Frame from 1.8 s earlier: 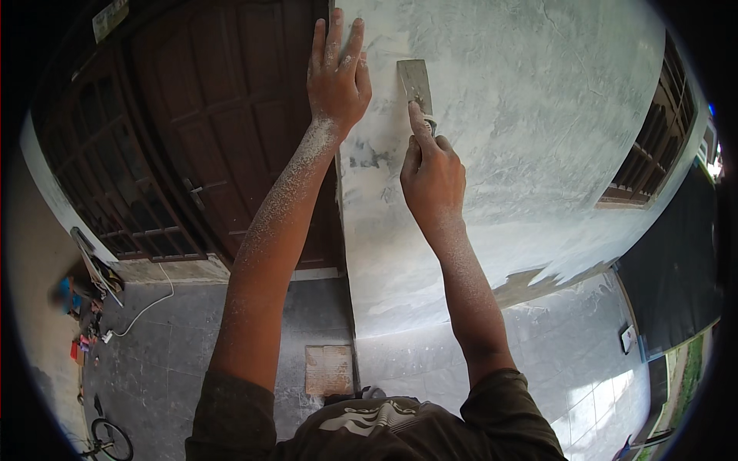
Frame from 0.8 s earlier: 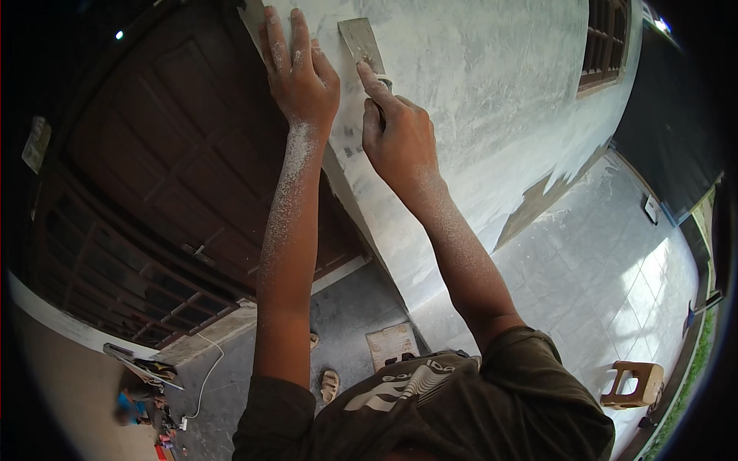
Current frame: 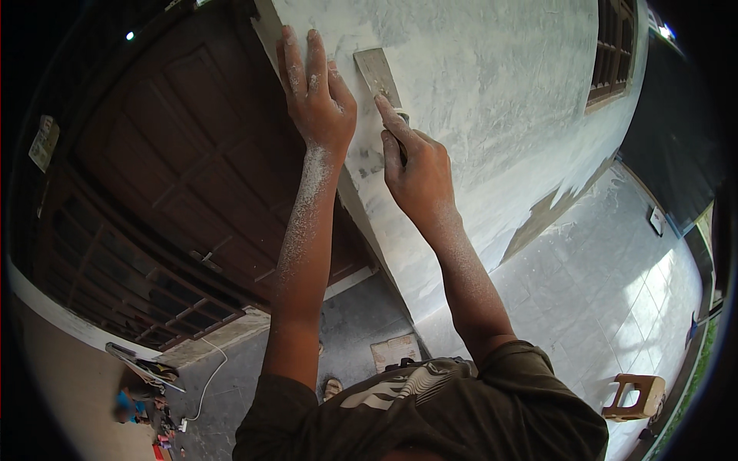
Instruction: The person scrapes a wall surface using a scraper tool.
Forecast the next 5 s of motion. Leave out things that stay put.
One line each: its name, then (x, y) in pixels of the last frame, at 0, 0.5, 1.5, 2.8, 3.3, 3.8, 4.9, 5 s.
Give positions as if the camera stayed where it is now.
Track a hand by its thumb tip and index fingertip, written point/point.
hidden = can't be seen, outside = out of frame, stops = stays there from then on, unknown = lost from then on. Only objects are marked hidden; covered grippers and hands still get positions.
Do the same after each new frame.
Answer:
metal scraper with black and yellow handle: (384, 92) (389, 92) (393, 92) (388, 82) (387, 90) (380, 75) (385, 92) (388, 88)
right hand: (391, 140)/(383, 101) (396, 140)/(385, 100) (403, 140)/(390, 99) (398, 127)/(387, 92) (398, 135)/(384, 97) (394, 125)/(380, 86) (400, 138)/(386, 102) (399, 133)/(385, 96)

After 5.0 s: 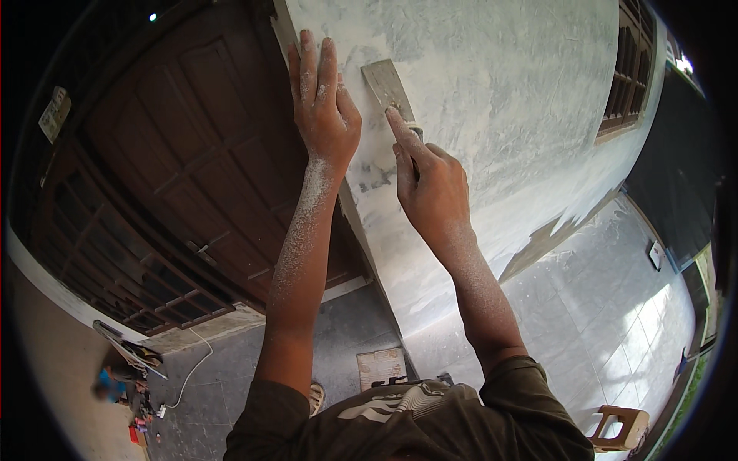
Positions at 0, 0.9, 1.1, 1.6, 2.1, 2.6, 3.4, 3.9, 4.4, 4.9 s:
metal scraper with black and yellow handle: (394, 103) (394, 107) (388, 80) (389, 105) (386, 83) (390, 103) (384, 74) (387, 102) (384, 70) (385, 74)
right hand: (402, 150)/(391, 111) (399, 155)/(390, 112) (394, 138)/(388, 92) (396, 154)/(387, 112) (394, 138)/(385, 96) (395, 152)/(386, 110) (393, 133)/(385, 88) (393, 150)/(385, 108) (392, 129)/(384, 86) (387, 117)/(381, 82)

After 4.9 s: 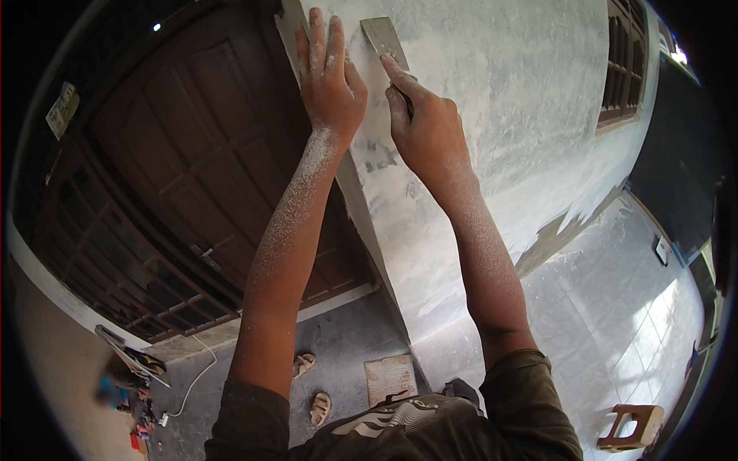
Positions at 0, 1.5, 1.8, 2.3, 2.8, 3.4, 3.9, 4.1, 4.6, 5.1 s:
metal scraper with black and yellow handle: (392, 58) (408, 60) (404, 55) (401, 43) (400, 59) (396, 51) stops
left hand: (345, 52)/(342, 17) outside outside outside stops
right hand: (396, 97)/(389, 66) (409, 91)/(406, 61) (405, 87)/(398, 58) (407, 76)/(400, 50) (405, 87)/(398, 58) (402, 84)/(393, 57) (400, 77)/(393, 50) stops

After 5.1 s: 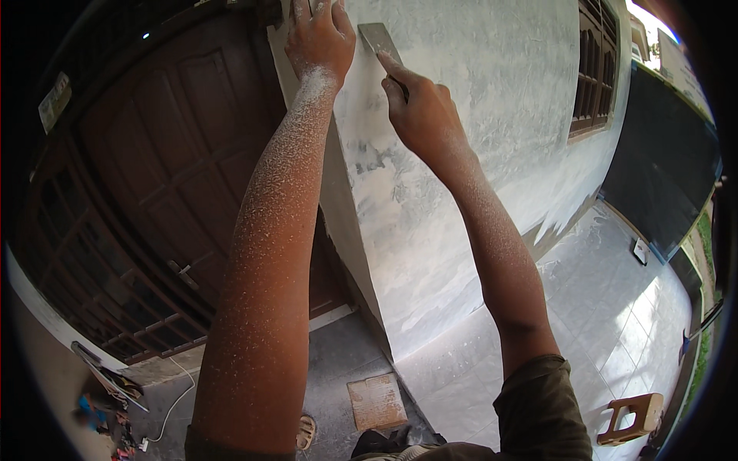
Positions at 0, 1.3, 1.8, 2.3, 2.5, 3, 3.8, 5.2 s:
metal scraper with black and yellow handle: (387, 58) (385, 39) (385, 62) (386, 32) (387, 50) (386, 42) (383, 38) (391, 63)
right hand: (391, 83)/(384, 60) (393, 73)/(384, 49) (390, 86)/(383, 61) (393, 65)/(385, 40) (390, 78)/(385, 51) (389, 71)/(383, 46) (386, 69)/(380, 44) (394, 85)/(387, 57)

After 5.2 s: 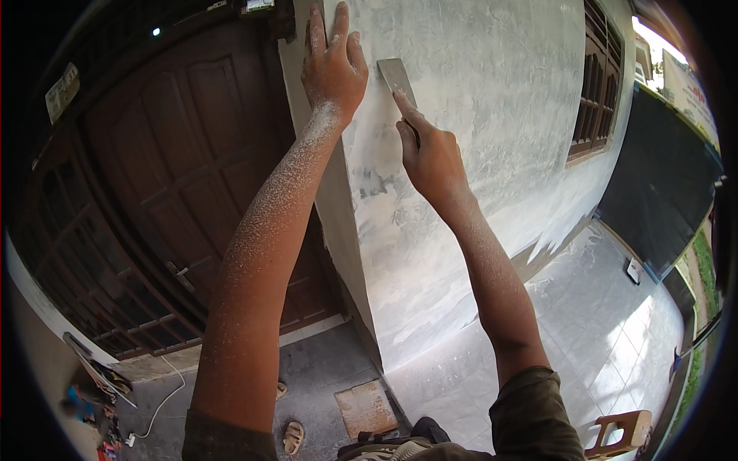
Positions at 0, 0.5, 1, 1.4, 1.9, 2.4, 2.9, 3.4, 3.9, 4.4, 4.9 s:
metal scraper with black and yellow handle: (401, 92) (406, 44) (401, 77) (399, 92) (397, 50) (395, 63) (384, 86) (373, 59) (377, 62) (380, 52) (384, 43)
left hand: (353, 35)/(339, 2) (358, 34)/(343, 2) (354, 35)/(339, 2) (360, 35)/(343, 3) (360, 34)/outside (358, 32)/outside (343, 36)/(331, 5) (333, 51)/(323, 17) stops
right hand: (403, 114)/(398, 86) (409, 82)/(405, 54) (404, 107)/(399, 76) (400, 120)/(397, 85) (397, 92)/(395, 59) (399, 100)/(393, 68) (388, 121)/(382, 81) (377, 113)/(370, 66) (382, 97)/(374, 65) (385, 89)/(376, 58) (389, 82)/(381, 51)

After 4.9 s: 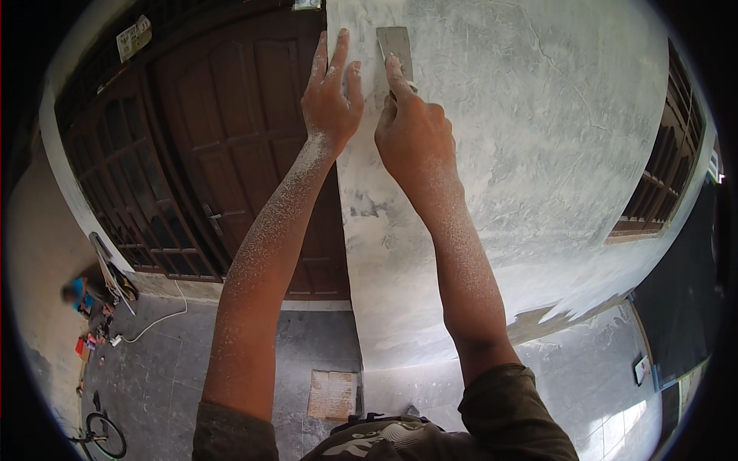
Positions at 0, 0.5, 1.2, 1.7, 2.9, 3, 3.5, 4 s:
metal scraper with black and yellow handle: (398, 67) (397, 84) (400, 79) (395, 58) (385, 83) (389, 67) (392, 75) (382, 63)
left hand: (355, 65)/(345, 31) (355, 66)/(345, 31) (353, 66)/(344, 31) (355, 64)/(344, 30) (352, 65)/(343, 31) (355, 65)/(345, 32) (347, 80)/(327, 50) (407, 109)/(369, 63)
right hand: (393, 110)/(395, 75) (393, 122)/(395, 89) (392, 120)/(399, 77) (393, 102)/(396, 65) (382, 120)/(387, 83) (382, 107)/(388, 72) (389, 74)/(389, 39) (382, 66)/(379, 24)

